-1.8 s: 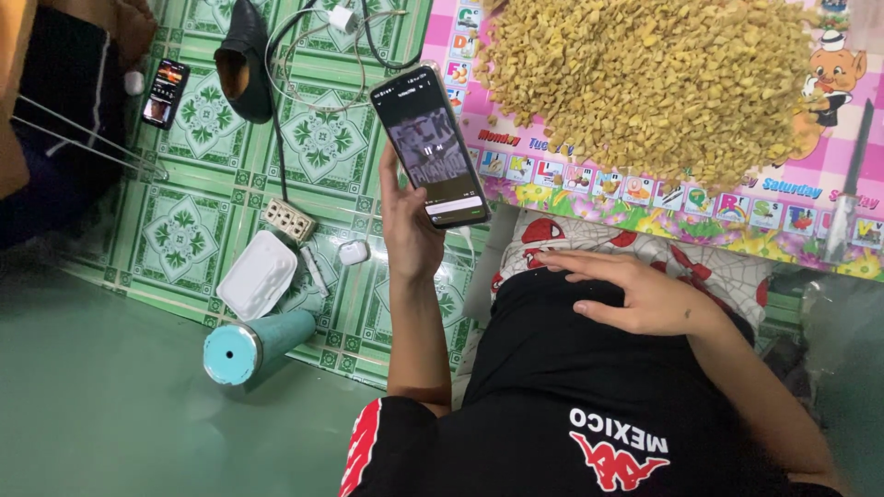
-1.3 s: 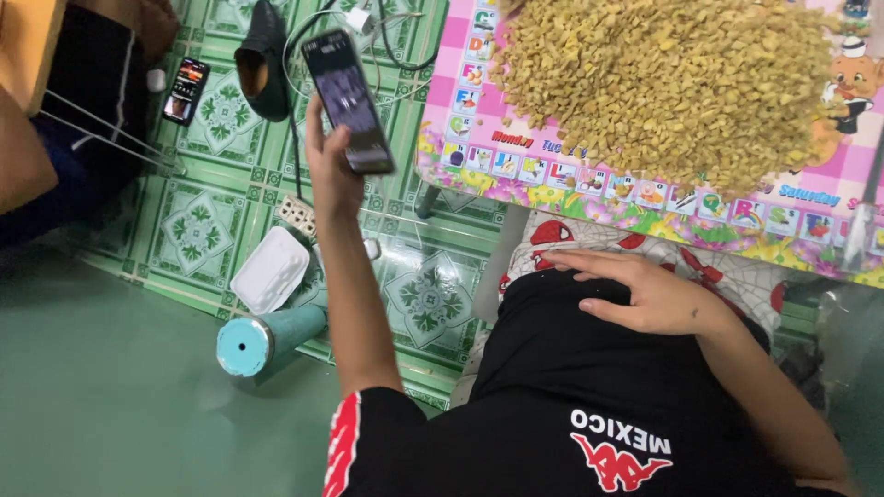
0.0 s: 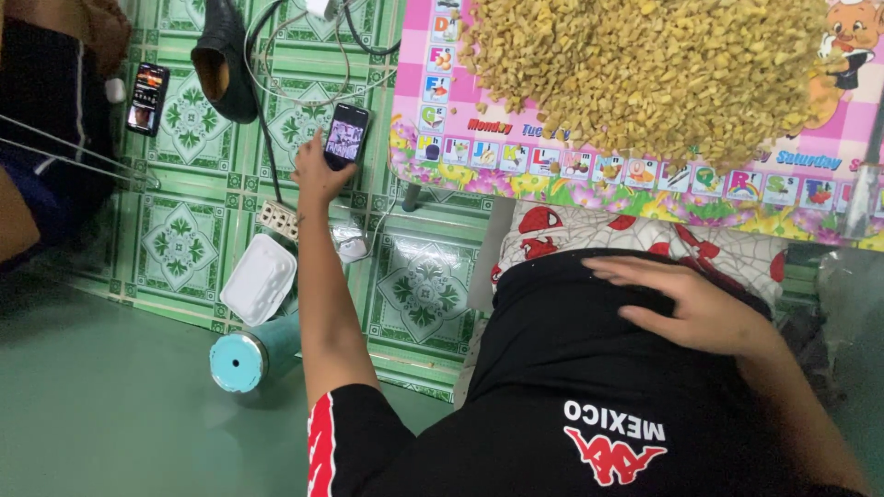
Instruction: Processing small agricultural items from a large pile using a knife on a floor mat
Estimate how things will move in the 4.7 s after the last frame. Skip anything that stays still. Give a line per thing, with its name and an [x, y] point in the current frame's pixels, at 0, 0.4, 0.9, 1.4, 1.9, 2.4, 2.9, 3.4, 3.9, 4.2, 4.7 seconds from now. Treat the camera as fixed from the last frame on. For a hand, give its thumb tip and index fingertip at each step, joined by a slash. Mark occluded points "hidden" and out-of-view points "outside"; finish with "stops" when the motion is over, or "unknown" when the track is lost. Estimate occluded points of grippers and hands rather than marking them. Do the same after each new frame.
slim silver-handled knife: [869, 166] [869, 166] [869, 166] [869, 166] [869, 166] [869, 166] [869, 166] [861, 126] [853, 116] [872, 112] outside
left hand: [350, 166]/[319, 129] [369, 213]/[362, 195] [432, 225]/[428, 251] [467, 228]/[478, 210] [474, 217]/[477, 201] [472, 213]/[468, 205] [521, 188]/[510, 171] [617, 215]/[586, 180] [579, 5]/outside outside outside
right hand: [631, 316]/[595, 270] [781, 312]/[771, 319] [748, 297]/[742, 301] [781, 240]/[778, 246] [739, 271]/[751, 255] [740, 278]/[738, 267] [819, 272]/[812, 263] [860, 163]/outside [877, 136]/outside outside outside

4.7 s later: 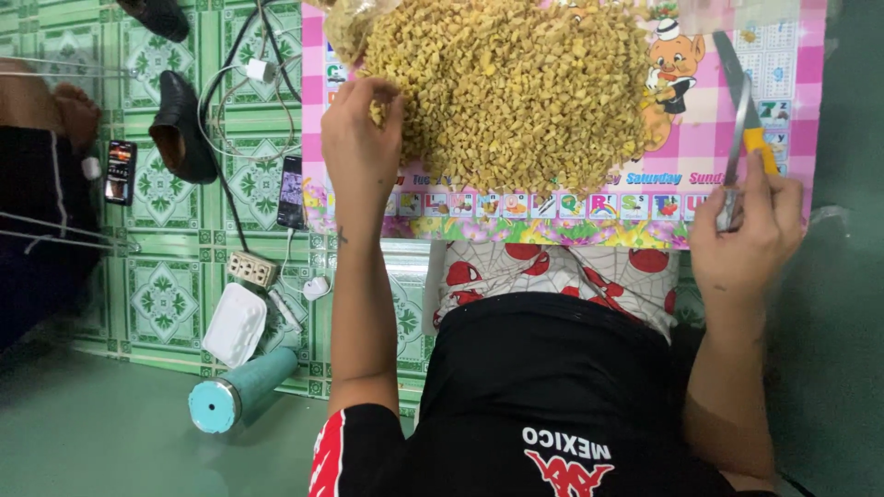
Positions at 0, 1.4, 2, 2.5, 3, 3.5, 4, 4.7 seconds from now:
slim silver-handled knife: [735, 155] [724, 202] [697, 237] [692, 241] [699, 248] [693, 229] [672, 241] [658, 227]
left hand: [399, 98]/[392, 93] [630, 229]/[634, 214] [638, 213]/[659, 200] [622, 228]/[635, 229] [536, 130]/[551, 118] [634, 222]/[645, 209] [649, 226]/[654, 219] [646, 228]/[649, 220]
right hand: [725, 193]/[755, 150] [732, 241]/[748, 190] [703, 269]/[716, 224] [695, 271]/[710, 226] [700, 279]/[717, 232] [698, 283]/[701, 228] [675, 291]/[680, 231] [661, 284]/[665, 229]

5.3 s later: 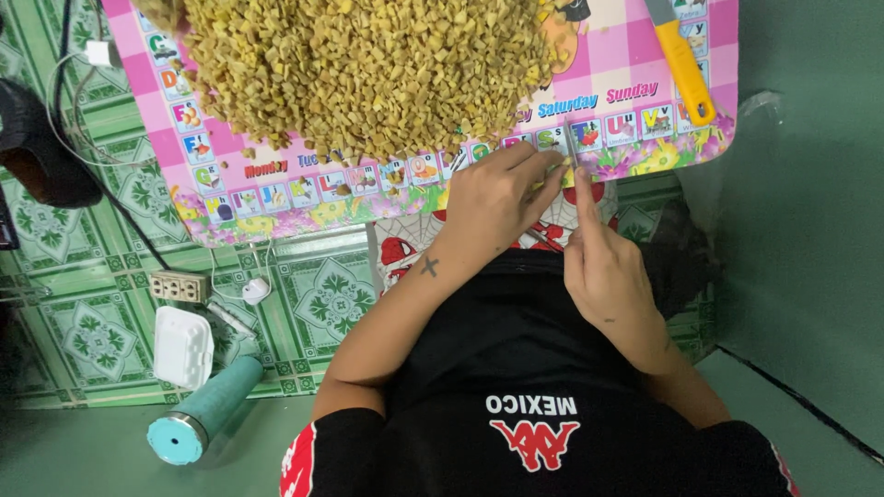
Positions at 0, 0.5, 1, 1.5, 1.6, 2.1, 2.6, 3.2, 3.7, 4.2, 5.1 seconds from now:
slim silver-handled knife: [575, 160] [575, 169] [570, 154] [584, 174] [580, 176] [577, 175] [575, 175] [579, 188] stops
right hand: [580, 236]/[575, 167] [578, 249]/[573, 180] [569, 233]/[570, 163] [586, 258]/[581, 186] [582, 257]/[578, 185] [582, 255]/[575, 185] [578, 250]/[574, 180] [587, 273]/[580, 202] [586, 263]/[579, 193] stops

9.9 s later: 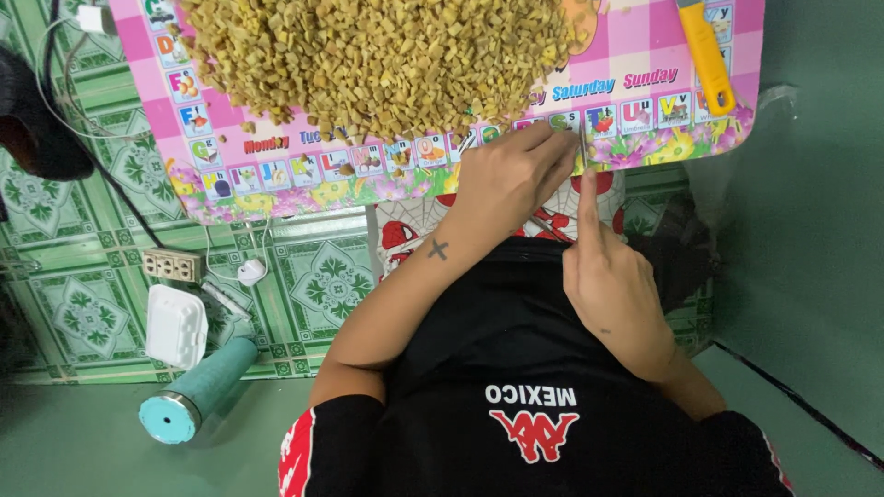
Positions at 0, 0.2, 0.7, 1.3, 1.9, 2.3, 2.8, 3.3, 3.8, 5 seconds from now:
slim silver-handled knife: [586, 159] [584, 159] [582, 150] [585, 157] [599, 159] [647, 160] [696, 174] [703, 166] [696, 168] [669, 167]
left hand: [570, 150]/[574, 143] [570, 154]/[571, 143] [569, 152]/[571, 142] [559, 136]/[565, 130] [558, 146]/[586, 110] [565, 144]/[572, 130] [594, 186]/[594, 174] [582, 144]/[589, 98] [559, 98]/[557, 101] [575, 109]/[585, 113]
right hand: [581, 246]/[587, 171] [580, 246]/[586, 171] [575, 240]/[584, 164] [584, 238]/[584, 163] [622, 221]/[599, 171] [644, 218]/[641, 165] [683, 211]/[698, 154] [697, 214]/[713, 159] [689, 216]/[705, 167] [672, 215]/[673, 168]

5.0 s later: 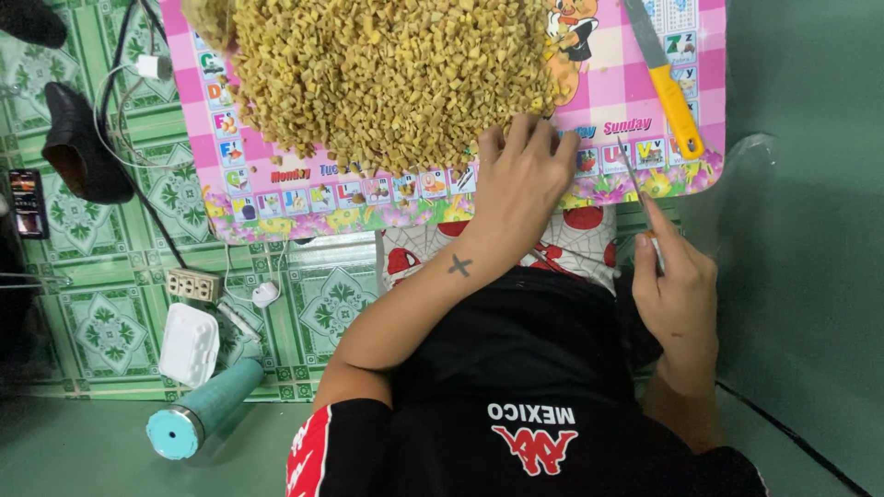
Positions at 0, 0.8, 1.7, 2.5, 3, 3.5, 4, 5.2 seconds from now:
slim silver-handled knife: [639, 197] [634, 200] [629, 200] [610, 195] [621, 197] [618, 198] [608, 195] [580, 182]
left hand: [556, 147]/[564, 150] [395, 16]/[387, 8] [563, 184]/[568, 177] [580, 180]/[582, 176] [535, 135]/[528, 126] [495, 137]/[502, 135] [556, 169]/[571, 164] [564, 169]/[561, 168]
right hand: [644, 239]/[643, 198] [640, 239]/[643, 192] [626, 243]/[631, 199] [609, 246]/[612, 186] [620, 244]/[629, 182] [615, 246]/[625, 185] [612, 244]/[606, 189] [590, 243]/[581, 187]

